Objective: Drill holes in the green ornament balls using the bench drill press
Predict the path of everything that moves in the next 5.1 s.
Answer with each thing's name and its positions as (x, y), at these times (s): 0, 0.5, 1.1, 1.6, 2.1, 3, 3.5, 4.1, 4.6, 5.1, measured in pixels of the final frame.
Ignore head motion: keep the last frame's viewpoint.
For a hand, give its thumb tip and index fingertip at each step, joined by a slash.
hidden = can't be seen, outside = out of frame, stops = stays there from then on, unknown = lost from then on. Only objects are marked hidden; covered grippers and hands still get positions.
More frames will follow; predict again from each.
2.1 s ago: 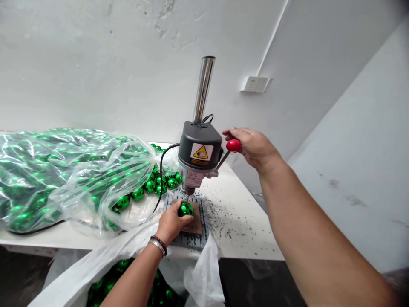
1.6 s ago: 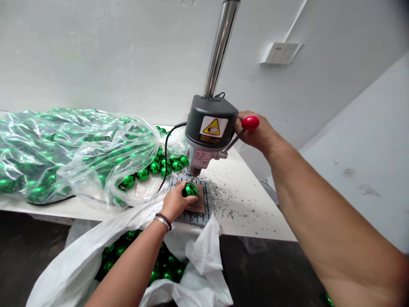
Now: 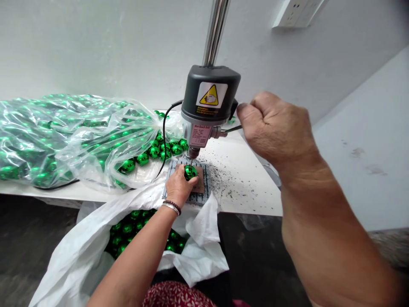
drill press lever with red knob: (248, 125) (242, 137) (243, 154) (233, 165) (250, 117) (254, 92) stops
white woven sack: (142, 240) (142, 240) (142, 240) (142, 240) (142, 240) (150, 240) (153, 236) (151, 235) (150, 232) (151, 231)
left hand: (196, 177)/(187, 169) (196, 177)/(187, 169) (195, 177)/(186, 168) (195, 177)/(187, 170) (191, 178)/(185, 169) (166, 187)/(166, 182) (166, 190)/(169, 182) (204, 212)/(201, 209) (200, 201)/(200, 203) (203, 207)/(200, 205)
right hand: (243, 106)/(254, 122) (242, 126)/(240, 136) (235, 144)/(234, 152) (229, 161)/(228, 164) (253, 93)/(249, 107) (211, 182)/(214, 182) (217, 197)/(216, 197) (220, 197)/(216, 199) (225, 196)/(220, 200) (216, 181)/(216, 179)

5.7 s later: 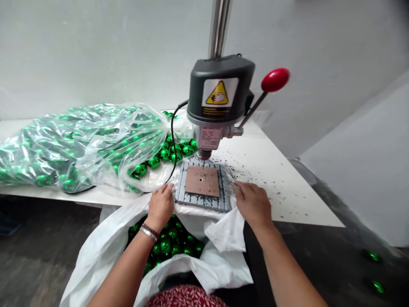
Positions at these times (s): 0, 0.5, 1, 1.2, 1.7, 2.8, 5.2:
green ornament ball: (141, 171) (141, 171) (141, 171) (141, 171) (152, 164) (193, 177) (201, 174)
left hand: (171, 192)/(175, 185) (174, 179)/(174, 181) (168, 185)/(171, 183) (161, 173)/(165, 171) (153, 172)/(149, 158) (196, 177)/(193, 174) (205, 182)/(200, 166)
right hand: (235, 188)/(233, 184) (232, 197)/(231, 192) (234, 196)/(233, 192) (242, 200)/(246, 201) (248, 202)/(246, 197) (206, 192)/(207, 177) (208, 176)/(203, 169)

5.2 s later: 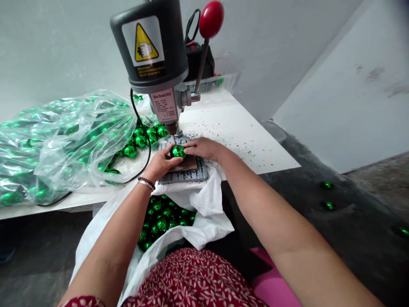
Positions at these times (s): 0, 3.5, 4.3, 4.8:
drill press lever with red knob: (210, 25) hidden hidden (212, 92)

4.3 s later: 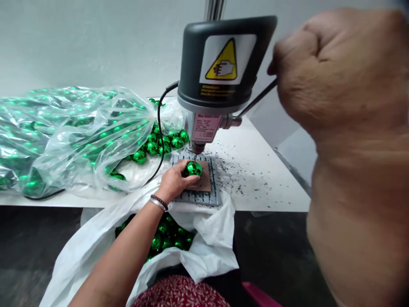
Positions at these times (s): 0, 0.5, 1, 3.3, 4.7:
drill press lever with red knob: hidden (268, 123) (277, 149) (275, 112) (289, 39)
green ornament ball: hidden hidden hidden (144, 155) (189, 167)
left hand: (197, 177)/(194, 164) (197, 177)/(193, 164) (198, 178)/(194, 165) (149, 160)/(142, 152) (195, 174)/(188, 161)

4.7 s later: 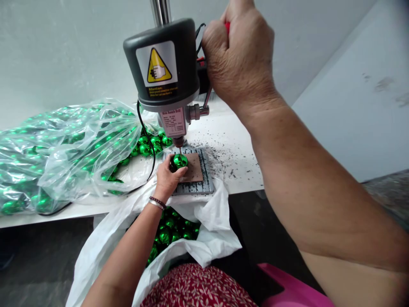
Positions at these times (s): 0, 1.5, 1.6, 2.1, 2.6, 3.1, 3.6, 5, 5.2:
drill press lever with red knob: (225, 32) (234, 106) (235, 108) (232, 121) (229, 137) (218, 82) (219, 77) (232, 44) (233, 44)
green ornament ball: (180, 162) (184, 163) (184, 163) (184, 164) (184, 164) (181, 166) (145, 216) hidden hidden
green ornament ball: hidden hidden hidden hidden hidden hidden hidden (147, 166) (156, 168)
left hand: (186, 167)/(178, 157) (189, 168)/(182, 160) (189, 168)/(182, 160) (189, 168)/(182, 160) (189, 169)/(182, 160) (187, 171)/(182, 161) (142, 194)/(144, 179) (142, 160)/(149, 160) (144, 157)/(160, 159)
right hand: (215, 19)/(214, 30) (220, 96)/(220, 105) (221, 99)/(220, 107) (218, 114)/(217, 116) (217, 134)/(216, 132) (219, 49)/(219, 64) (224, 37)/(225, 49) (216, 37)/(226, 47) (212, 36)/(223, 46)

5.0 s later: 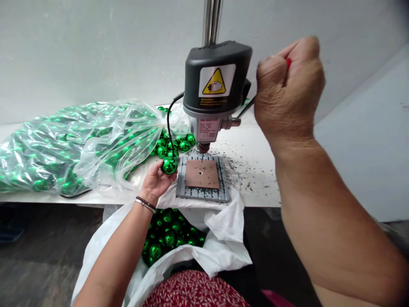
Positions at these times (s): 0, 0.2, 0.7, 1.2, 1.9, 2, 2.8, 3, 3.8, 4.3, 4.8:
drill press lever with red knob: (285, 66) (286, 66) (284, 65) (281, 63) (278, 61) (278, 61) (282, 64) (286, 71) (281, 124) (273, 139) (259, 158)
green ornament ball: (169, 165) (178, 168) (190, 165) (195, 165) (197, 164) (197, 164) (201, 168) stops
left hand: (165, 159)/(170, 160) (169, 156)/(181, 161) (196, 169)/(190, 158) (203, 171)/(196, 159) unknown
right hand: (268, 58)/(279, 68) (264, 57)/(276, 67) (263, 54)/(281, 64) (266, 51)/(267, 58) (275, 49)/(271, 49) (277, 48)/(270, 47) (266, 53)/(269, 62) (265, 61)/(284, 69) (267, 117)/(265, 122) (261, 132)/(259, 134) (251, 149)/(251, 150)

